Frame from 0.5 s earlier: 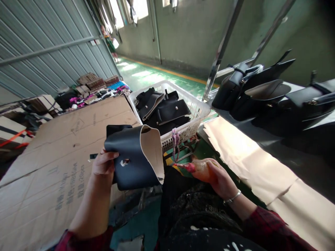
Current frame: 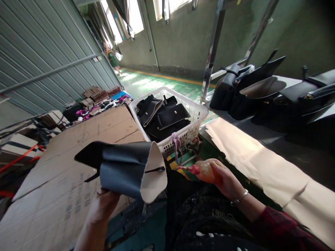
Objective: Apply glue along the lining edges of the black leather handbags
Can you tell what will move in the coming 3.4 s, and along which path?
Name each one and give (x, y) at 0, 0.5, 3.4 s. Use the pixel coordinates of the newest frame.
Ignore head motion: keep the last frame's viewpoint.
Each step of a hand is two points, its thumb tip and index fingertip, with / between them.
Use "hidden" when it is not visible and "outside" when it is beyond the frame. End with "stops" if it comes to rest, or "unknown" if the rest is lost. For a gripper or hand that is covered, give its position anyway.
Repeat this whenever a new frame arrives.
black leather handbag with beige lining: hidden (134, 196) (137, 184)
amber glue bottle with red nozzle: (197, 172) (192, 171) (211, 178)

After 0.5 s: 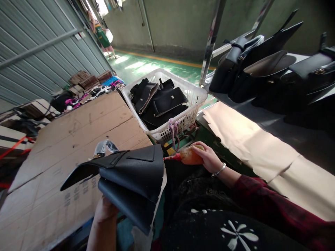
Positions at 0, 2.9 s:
black leather handbag with beige lining: (130, 183) (133, 171)
amber glue bottle with red nozzle: (189, 155) (208, 162)
left hand: (114, 193)/(123, 182) (106, 187)/(107, 179)
right hand: (193, 147)/(193, 147) (207, 149)/(199, 152)

